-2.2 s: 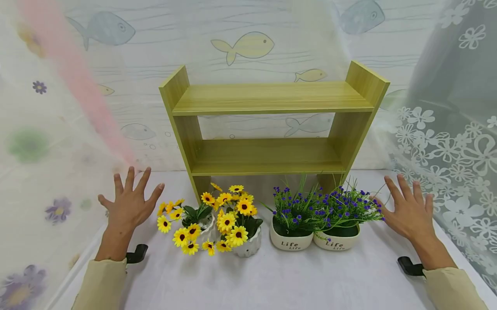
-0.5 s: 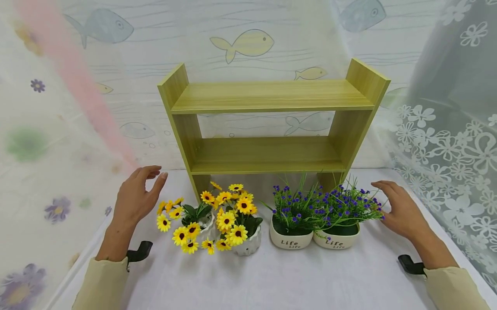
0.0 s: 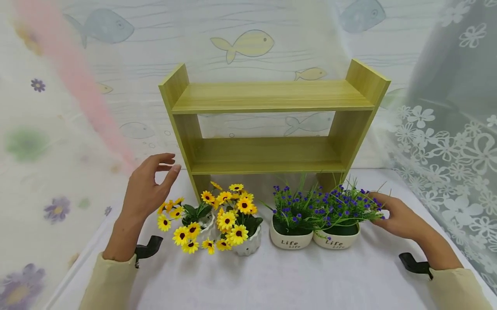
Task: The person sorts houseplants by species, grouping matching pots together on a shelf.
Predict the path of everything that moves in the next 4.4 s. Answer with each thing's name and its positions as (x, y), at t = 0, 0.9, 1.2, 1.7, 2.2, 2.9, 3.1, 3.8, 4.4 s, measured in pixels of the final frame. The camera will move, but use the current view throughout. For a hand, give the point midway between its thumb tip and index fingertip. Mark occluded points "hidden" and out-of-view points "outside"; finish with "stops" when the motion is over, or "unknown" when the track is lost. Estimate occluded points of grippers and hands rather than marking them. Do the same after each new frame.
purple flowers in cream Life pot: (339, 223) (339, 223) (339, 223) (351, 212) (361, 200) (355, 188) (356, 184) (341, 137) (319, 91)
left hand: (176, 161) (185, 154) (186, 154) (186, 156) (187, 156) (188, 159) stops
right hand: (361, 209) (341, 220) (342, 223) (354, 218) (363, 201) (359, 189) (360, 185) (342, 140) (318, 102)

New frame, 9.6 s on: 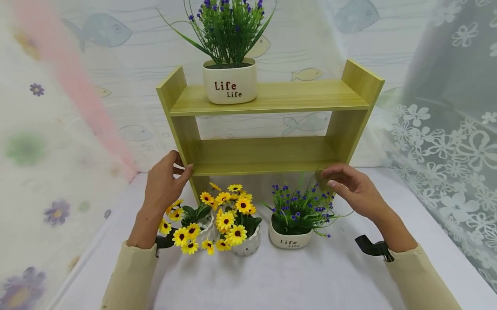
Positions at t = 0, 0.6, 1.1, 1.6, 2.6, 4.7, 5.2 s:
purple flowers in cream Life pot: (292, 222) (292, 222) (292, 222) (292, 221) (296, 214) hidden (334, 85)
right hand: (323, 179) (317, 184) (307, 224) (294, 232) (297, 223) unknown

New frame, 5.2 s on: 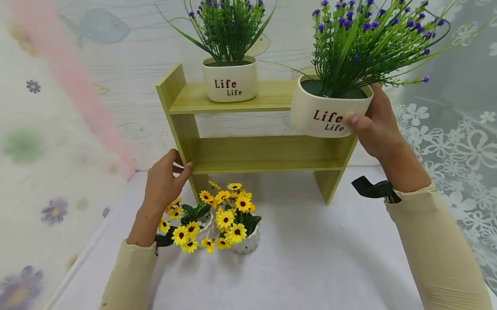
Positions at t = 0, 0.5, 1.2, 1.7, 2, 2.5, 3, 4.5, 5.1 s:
purple flowers in cream Life pot: (335, 84) (333, 57) (310, 51) (309, 55) stops
right hand: (337, 99) (333, 75) (314, 60) (313, 67) (314, 67) (330, 62) (339, 95) (259, 188) (243, 214)

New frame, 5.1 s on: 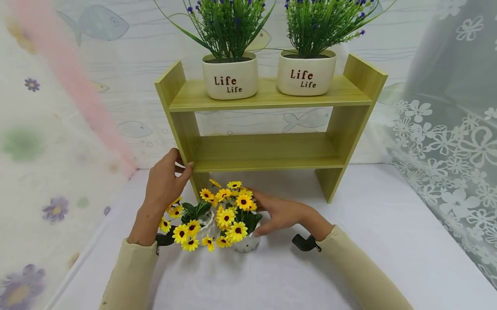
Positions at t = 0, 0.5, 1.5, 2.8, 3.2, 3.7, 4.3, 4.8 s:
full yellow sunflowers in white pot: (241, 222) (241, 223) (240, 226) (262, 182) (275, 161) (287, 148) (295, 141) (300, 138)
right hand: (244, 212) (240, 228) (240, 232) (265, 190) (278, 172) (287, 158) (295, 151) (299, 146)

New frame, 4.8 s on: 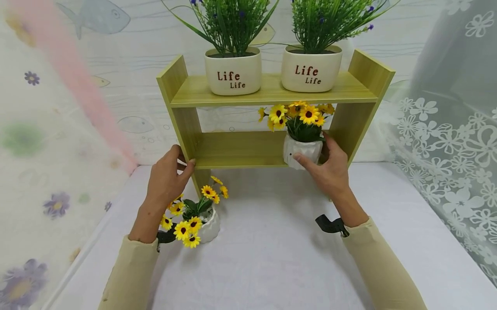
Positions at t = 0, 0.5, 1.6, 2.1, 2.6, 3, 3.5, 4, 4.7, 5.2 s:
right hand: (302, 144) (301, 143) (307, 144) (307, 145) (290, 156) (264, 174) (240, 198) (219, 216) (201, 219) (198, 217)

